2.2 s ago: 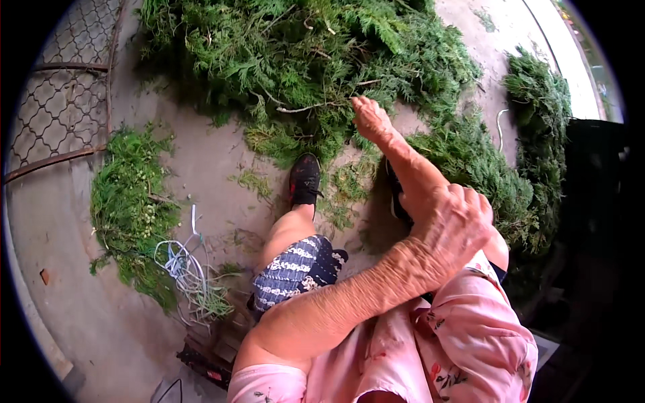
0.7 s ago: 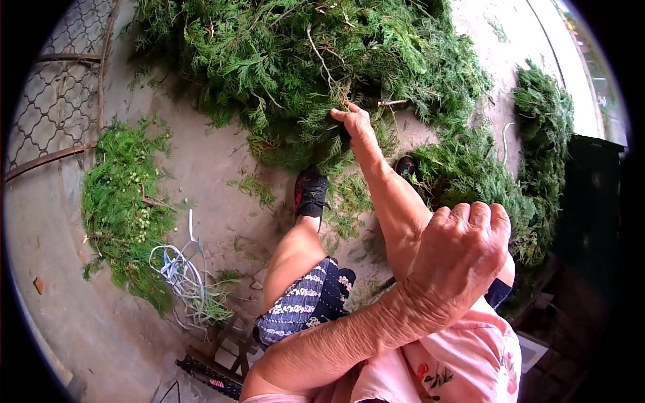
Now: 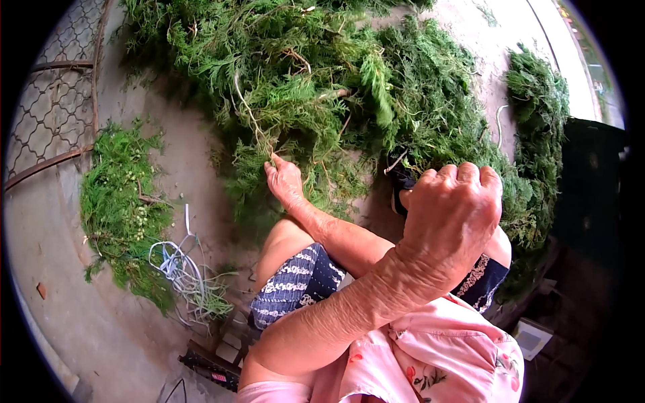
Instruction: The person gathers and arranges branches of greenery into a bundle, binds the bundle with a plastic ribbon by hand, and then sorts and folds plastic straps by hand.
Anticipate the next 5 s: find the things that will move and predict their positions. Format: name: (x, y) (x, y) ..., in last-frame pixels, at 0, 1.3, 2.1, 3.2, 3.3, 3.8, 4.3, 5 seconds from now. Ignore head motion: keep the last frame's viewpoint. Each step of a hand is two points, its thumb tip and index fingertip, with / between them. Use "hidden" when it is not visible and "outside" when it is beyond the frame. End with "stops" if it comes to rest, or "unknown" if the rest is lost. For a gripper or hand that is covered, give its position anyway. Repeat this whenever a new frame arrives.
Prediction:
large cypress branch with a thin pale stem: (270, 131) (309, 94) (319, 85) (441, 49) (458, 64) (544, 192) (517, 234) (459, 209)
left hand: (481, 194)/(477, 189) (473, 191)/(467, 187) (471, 201)/(465, 197) (391, 62)/(377, 30) (336, 57)/(324, 25) (308, 75)/(298, 55) (319, 162)/(312, 139) (305, 223)/(299, 202)
right hand: (266, 163)/(273, 155) (309, 97)/(318, 108) (318, 95)/(323, 101) (452, 85)/(462, 81) (493, 101)/(489, 95) (590, 204)/(604, 187) (542, 245)/(540, 241) (493, 234)/(490, 236)

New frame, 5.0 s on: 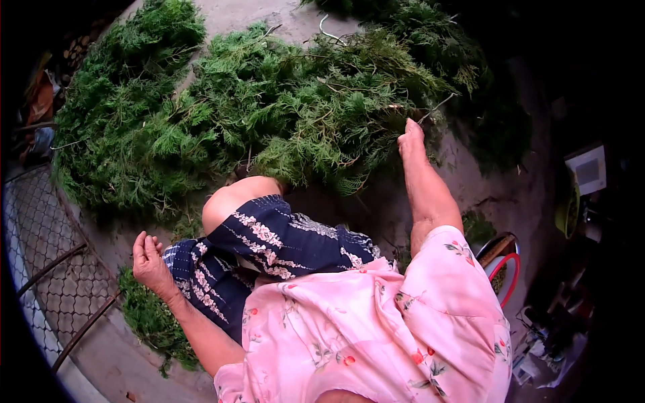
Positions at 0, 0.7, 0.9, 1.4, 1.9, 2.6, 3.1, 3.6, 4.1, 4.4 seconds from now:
large cypress branch with a thin pale stem: (348, 131) (335, 131) (326, 139) stops
slender yellowish cypress branch: (388, 60) (388, 60) (388, 60) (368, 59) (378, 53) (362, 96) (354, 92) stops
left hand: (146, 237)/(143, 231) (150, 219)/(148, 213) (151, 221)/(149, 215) (147, 240)/(145, 234) (144, 234)/(142, 228) (149, 231)/(146, 225) (152, 237)/(149, 233) (154, 222)/(148, 216) (207, 192)/(203, 174) (203, 214)/(197, 188)
right hand: (407, 116)/(406, 120) (391, 106)/(393, 68) (379, 117)/(377, 89) (389, 71)/(390, 64) (419, 59)/(412, 48) (366, 135)/(360, 105) (385, 105)/(375, 91) (393, 112)/(377, 96) (243, 130)/(249, 119) (257, 108)/(283, 107)

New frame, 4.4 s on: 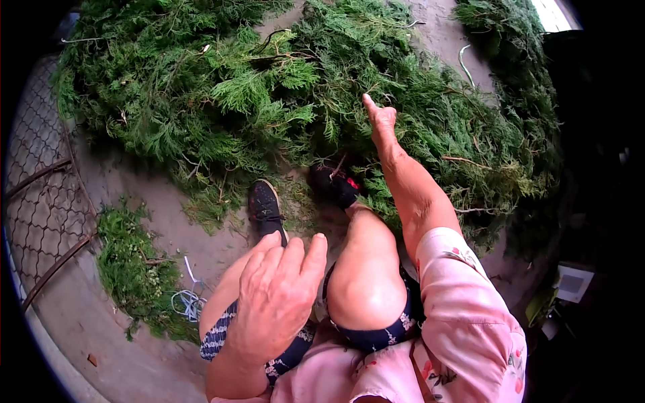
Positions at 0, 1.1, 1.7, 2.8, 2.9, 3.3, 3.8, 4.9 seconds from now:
bushy cypress branch with a thick stem: (353, 86) (299, 75) (298, 89) (262, 96) (262, 96) (262, 96) hidden hidden
cypress branch with a pale split end: hidden (348, 41) (348, 41) (321, 38) (322, 34) (274, 16) (96, 91) (493, 180)
left hand: (311, 277)/(316, 239) (294, 269)/(298, 235) (303, 267)/(307, 236) (300, 273)/(309, 235) (299, 277)/(308, 237) (315, 275)/(323, 240) (311, 262)/(311, 229) (278, 249)/(272, 220)
right hand: (359, 99)/(382, 110) (285, 100)/(294, 104) (300, 75)/(319, 72) (362, 71)/(365, 74) (366, 65)/(365, 66) (300, 51)/(302, 45) (181, 93)/(174, 81) (516, 188)/(508, 176)

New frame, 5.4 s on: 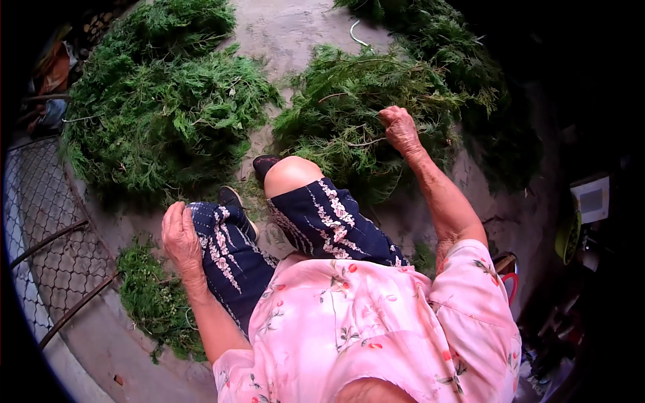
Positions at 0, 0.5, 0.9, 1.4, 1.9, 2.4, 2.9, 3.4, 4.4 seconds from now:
left hand: (186, 211)/(181, 204) (200, 175)/(196, 175) (210, 177)/(210, 173) (213, 178)/(209, 181) (225, 172)/(220, 174) (243, 173)/(231, 174) (264, 176)/(243, 175) (394, 188)/(414, 160) (376, 155)/(396, 116)
right hand: (385, 119)/(381, 117) (371, 171)/(369, 168) (368, 199)/(361, 199) (366, 143)/(360, 133) (436, 228)/(402, 248) (505, 224)/(483, 237) (493, 208)/(492, 200) (401, 206)/(406, 204) (353, 215)/(360, 207)

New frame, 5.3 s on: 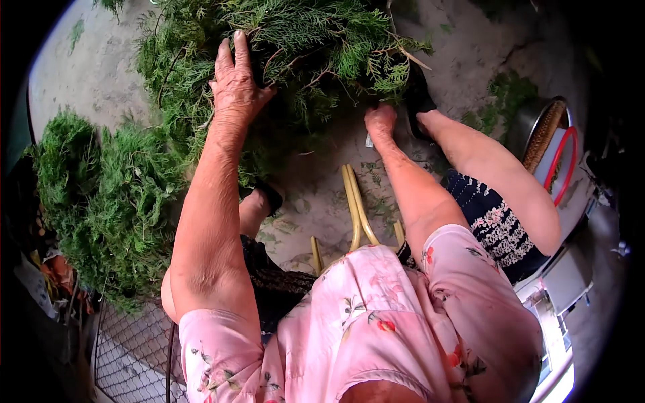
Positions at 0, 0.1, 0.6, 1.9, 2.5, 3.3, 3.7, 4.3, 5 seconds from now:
pale green plastic ribbon: (370, 140) (386, 139) (364, 92) (286, 49) outside (241, 21) (227, 13) (200, 8) (197, 6)
left hand: (274, 85)/(242, 29) (282, 91)/(250, 34) (304, 116)/(274, 57) (245, 53)/(244, 36) outside/(226, 4) outside (207, 15)/(205, 14) (210, 21)/(206, 29) (184, 18)/(188, 19)
right hand: (368, 111)/(372, 112) (374, 108)/(380, 109) (346, 100)/(342, 103) (260, 39)/(265, 37) (282, 77)/(285, 69) (286, 73)/(291, 69) (291, 79)/(293, 75) (282, 79)/(286, 74) (288, 84)/(285, 74)

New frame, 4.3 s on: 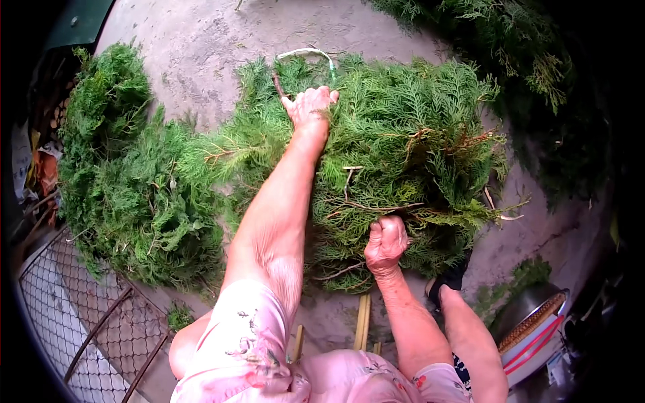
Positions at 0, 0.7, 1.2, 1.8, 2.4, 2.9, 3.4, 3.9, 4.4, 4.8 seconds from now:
cypress branch with a pale split end: (252, 154) (252, 154) (252, 154) (252, 154) (408, 143) (376, 194) (376, 194) (376, 194) (385, 177) (451, 220)
pale green plastic ribbon: (321, 54) (316, 52) (323, 58) (323, 60) (323, 63) (294, 56) (327, 55) (305, 68) (294, 108) (393, 209)
bundle of cypress branches: (368, 171) (368, 171) (368, 171) (368, 171) (368, 171) (368, 171) (368, 171) (368, 171) (380, 186) (388, 247)
left hand: (332, 92)/(322, 96) (309, 68)/(310, 69) (336, 81)/(329, 80) (285, 89)/(292, 86) (339, 169)/(342, 157) (346, 60)/(344, 52) (341, 79)/(324, 79) (315, 80)/(312, 77) (310, 137)/(310, 140) (386, 234)/(379, 231)
right hand: (372, 221)/(378, 220) (374, 227)/(378, 219) (369, 222)/(375, 217) (372, 209)/(377, 207) (378, 206)/(381, 206) (370, 226)/(382, 209) (355, 247)/(372, 215) (362, 234)/(373, 216) (384, 235)/(386, 236) (418, 287)/(418, 288)

